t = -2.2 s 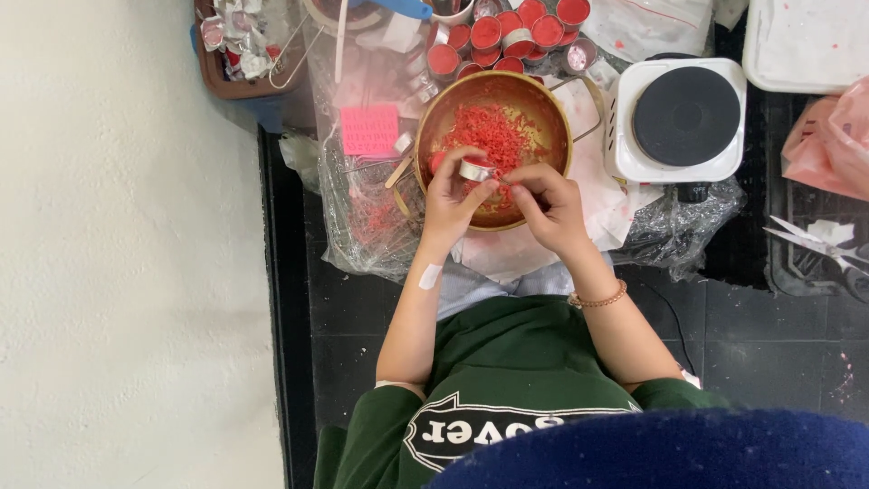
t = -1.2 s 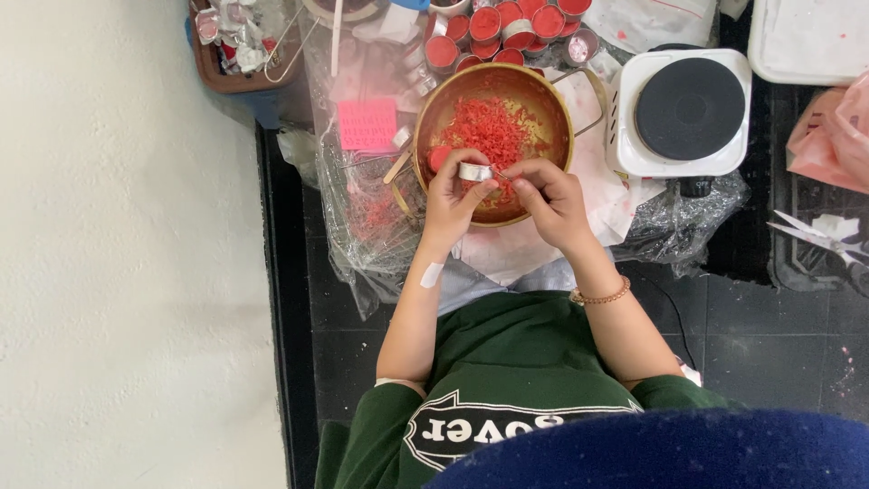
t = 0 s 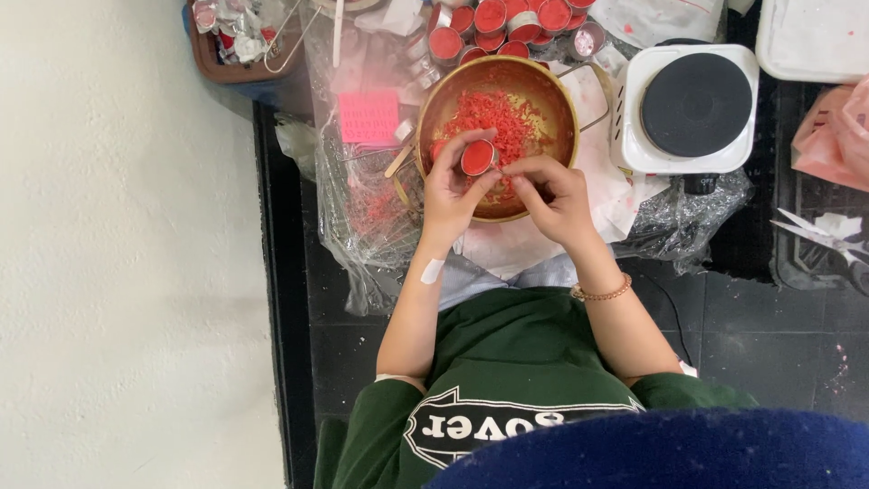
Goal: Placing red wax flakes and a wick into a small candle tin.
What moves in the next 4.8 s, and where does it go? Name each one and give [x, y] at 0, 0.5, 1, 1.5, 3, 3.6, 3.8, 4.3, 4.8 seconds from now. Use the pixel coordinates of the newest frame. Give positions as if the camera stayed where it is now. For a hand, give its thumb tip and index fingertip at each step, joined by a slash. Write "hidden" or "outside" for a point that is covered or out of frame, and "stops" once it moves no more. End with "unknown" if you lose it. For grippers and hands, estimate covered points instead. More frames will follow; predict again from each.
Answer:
right hand: [517, 178]/[511, 171] [525, 167]/[520, 158] [517, 182]/[510, 176] [519, 168]/[514, 158] [523, 165]/[512, 138] [509, 169]/[509, 151] [509, 167]/[511, 162] [519, 163]/[517, 156] [525, 162]/[516, 157]

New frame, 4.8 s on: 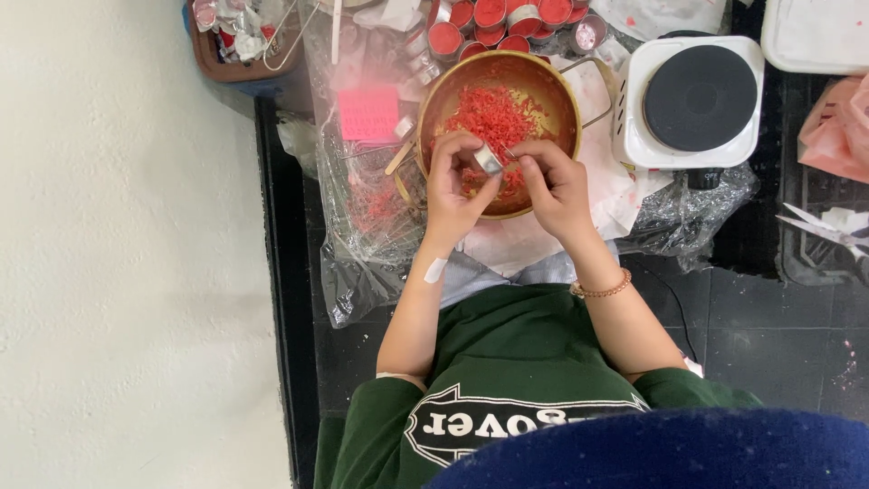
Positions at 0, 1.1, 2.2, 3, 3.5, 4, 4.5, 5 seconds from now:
small metal tin of red wax: [486, 160] [534, 141] [583, 22] [571, 19] stops
small metal tin of red wax: hidden outside outside outside outside outside outside [742, 48]
left hand: [500, 177]/[477, 143] [511, 219]/[484, 155] [515, 243]/[475, 237] [540, 245]/[506, 220] [707, 233]/[685, 208] outside outside [731, 91]/[762, 36]
right hand: [526, 158]/[517, 153] [526, 164]/[535, 117] [573, 44]/[573, 41] [608, 37]/[605, 27] outside outside outside [845, 115]/outside

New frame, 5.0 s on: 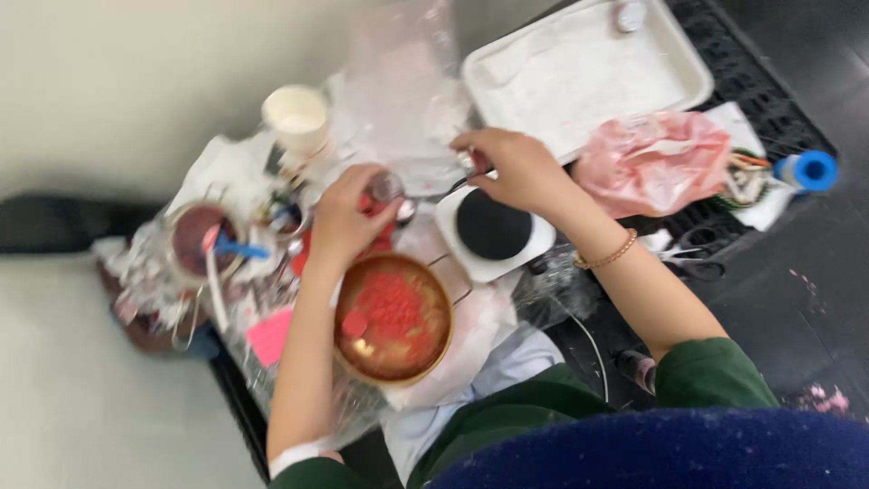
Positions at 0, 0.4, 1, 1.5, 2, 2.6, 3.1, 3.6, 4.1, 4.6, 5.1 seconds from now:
small metal tin of red wax: [384, 187] [321, 297] [305, 297] [296, 301] [299, 293] [305, 293] [302, 295] [298, 304] [292, 316] stops
small metal tin of red wax: [472, 160] [410, 185] [329, 217] stops
left hand: [405, 204]/[390, 176] [339, 310]/[302, 295] [313, 298]/[322, 273] [299, 299]/[307, 285] [307, 296]/[310, 278] [320, 295]/[319, 278] [317, 300]/[313, 283] [329, 299]/[319, 281] [323, 301]/[311, 294] [325, 303]/[306, 291] [314, 302]/[282, 279]
right hand: [474, 180]/[459, 144] [428, 212]/[418, 196] [338, 267]/[323, 258] [335, 277]/[329, 274] [338, 288]/[333, 282] [339, 289]/[331, 286] [339, 291]/[332, 289] [337, 297]/[329, 296] [336, 300]/[330, 301] [334, 299]/[329, 300] [331, 284]/[315, 277]

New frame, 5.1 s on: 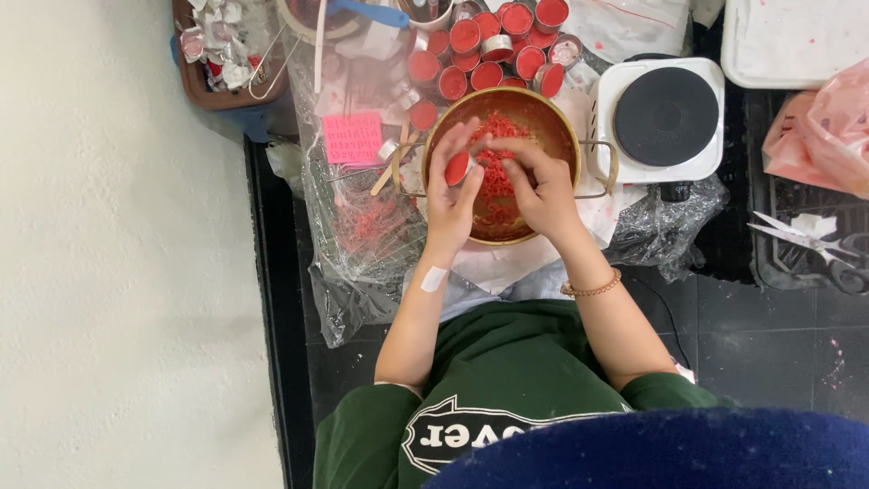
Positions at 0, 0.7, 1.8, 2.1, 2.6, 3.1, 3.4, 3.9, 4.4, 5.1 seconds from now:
left hand: [480, 170]/[460, 124] [453, 163]/[456, 133] [458, 166]/[480, 152] [463, 166]/[479, 160] [455, 166]/[474, 158] [451, 166]/[471, 158] [449, 168]/[470, 158] [463, 175]/[478, 159] [472, 175]/[482, 159] [478, 183]/[474, 161]
right hand: [506, 160]/[496, 143] [514, 156]/[512, 159] [505, 175]/[496, 159] [502, 174]/[489, 169] [504, 174]/[494, 168] stops

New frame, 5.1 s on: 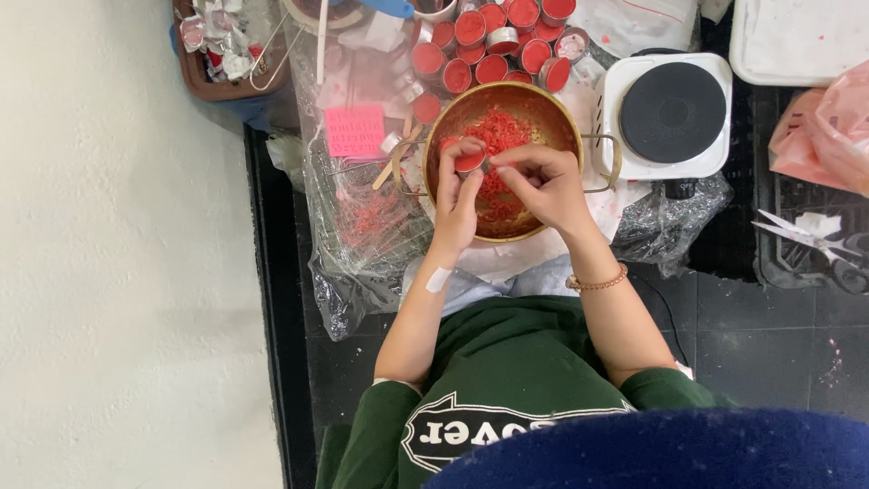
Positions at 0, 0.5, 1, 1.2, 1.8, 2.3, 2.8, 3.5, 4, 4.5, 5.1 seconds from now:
small metal tin of red wax: [471, 162] [466, 163] [470, 159] [472, 166] [475, 169] [481, 168] [479, 144] [479, 166] [472, 176] [473, 181] [478, 195]
brass pot of red wax flakes: [504, 160] [504, 160] [504, 160] [504, 160] [504, 160] [504, 160] [508, 190] [495, 229] stops
thin metal pick: hidden hidden hidden hidden [523, 145] [539, 135] [509, 154] [522, 150] [492, 171] [496, 174] hidden
left hand: [479, 175]/[476, 152] [482, 175]/[464, 146] [476, 171]/[464, 138] [467, 170]/[480, 148] [467, 172]/[487, 152] [469, 174]/[487, 146] [465, 130]/[486, 117] [459, 157]/[481, 136] [459, 179]/[471, 149] [467, 188]/[476, 157] [473, 199]/[475, 169]
right hand: [504, 169]/[499, 163] [509, 156]/[514, 183] [519, 157]/[516, 175] [520, 166]/[509, 160] [530, 163]/[515, 170] [548, 148]/[523, 148] [523, 160]/[500, 157] [514, 164]/[511, 140] [509, 186]/[506, 172] [513, 185]/[509, 177] [508, 191]/[502, 186]

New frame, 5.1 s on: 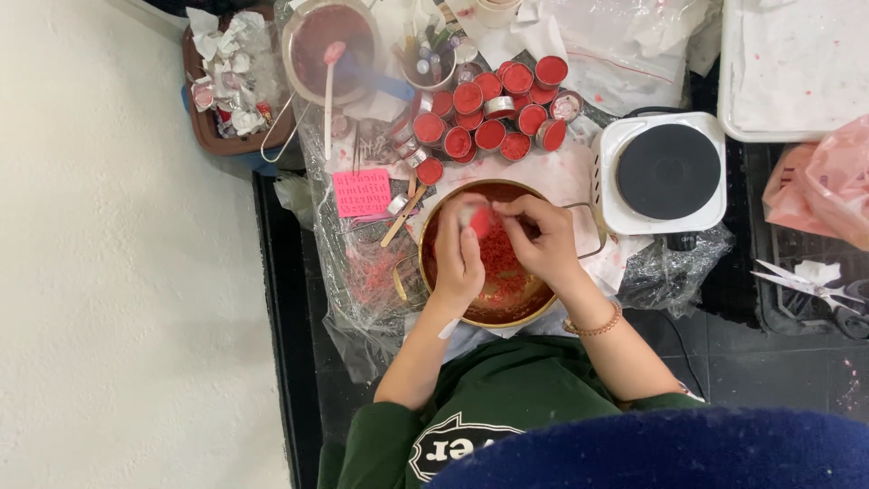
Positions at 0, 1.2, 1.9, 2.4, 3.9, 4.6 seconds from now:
small metal tin of red wax: [477, 220] [468, 220] [473, 223] [471, 228] [461, 234] [454, 235]
thin metal pick: hidden [487, 214] [491, 212] [490, 215] [480, 229] [472, 243]
left hand: [472, 225]/[472, 196] [465, 226]/[466, 200] [467, 225]/[474, 202] [463, 221]/[475, 209] [441, 224]/[460, 213] [430, 220]/[459, 218]
right hand: [506, 215]/[500, 210] [502, 222]/[499, 219] [504, 220]/[502, 218] [503, 223]/[501, 221] [495, 237]/[490, 233] [490, 250]/[484, 247]

